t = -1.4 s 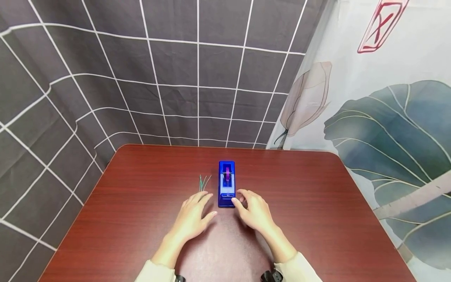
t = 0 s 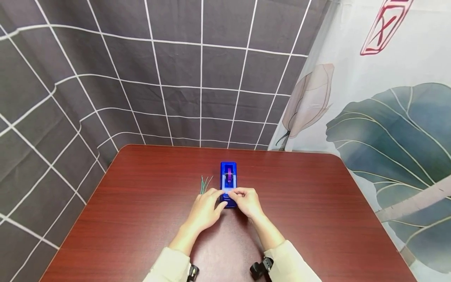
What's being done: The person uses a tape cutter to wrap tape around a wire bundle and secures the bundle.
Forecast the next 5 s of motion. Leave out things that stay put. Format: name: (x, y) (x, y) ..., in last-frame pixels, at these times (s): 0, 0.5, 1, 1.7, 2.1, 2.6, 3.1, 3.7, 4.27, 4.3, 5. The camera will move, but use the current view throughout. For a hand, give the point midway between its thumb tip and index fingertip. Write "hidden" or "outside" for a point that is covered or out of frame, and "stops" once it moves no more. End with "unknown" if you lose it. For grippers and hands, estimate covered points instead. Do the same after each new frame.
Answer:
strip of clear pink tape: (229, 187) (229, 188) (229, 188) (229, 191) (230, 192) (230, 194) (230, 197) (231, 199) (231, 202) (231, 202) (231, 206)
right hand: (232, 195) (231, 191) (232, 194) (232, 200) (231, 202) (231, 204) (232, 208) (232, 211) (232, 215) (232, 215) (232, 222)

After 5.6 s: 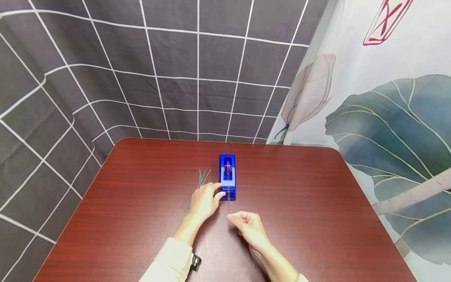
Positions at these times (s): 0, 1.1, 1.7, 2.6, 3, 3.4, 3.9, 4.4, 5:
green wire bundle: (200, 184) (198, 194) (198, 195) (197, 194) (194, 194) (198, 192) (199, 193) (195, 192) (190, 191)
left hand: (226, 189) (201, 201) (200, 201) (196, 203) (194, 200) (198, 196) (196, 199) (193, 200) (192, 195)

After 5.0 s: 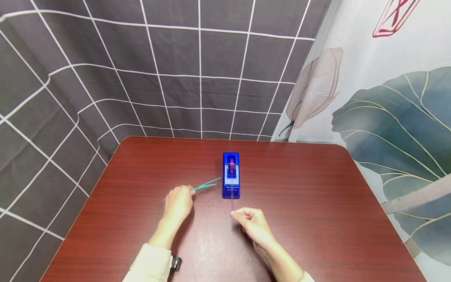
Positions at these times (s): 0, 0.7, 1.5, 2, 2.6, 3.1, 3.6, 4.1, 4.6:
green wire bundle: (194, 190) (196, 196) (204, 199) (212, 200) (221, 199) (227, 200) (229, 201) stops
left hand: (195, 194) (197, 200) (204, 204) (212, 205) (222, 203) (226, 204) (228, 206) stops
right hand: (233, 218) (236, 215) (237, 209) (235, 209) (234, 210) stops

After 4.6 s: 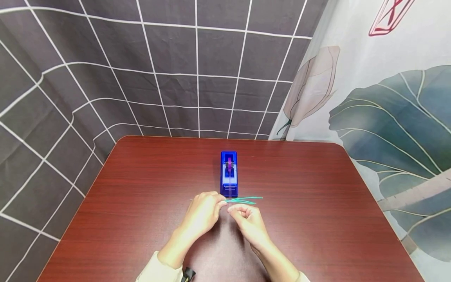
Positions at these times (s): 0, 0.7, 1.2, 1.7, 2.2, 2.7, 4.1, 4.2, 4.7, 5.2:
right hand: (230, 213) (230, 207) (231, 204) (232, 202) (232, 205) (230, 213) (237, 198) stops

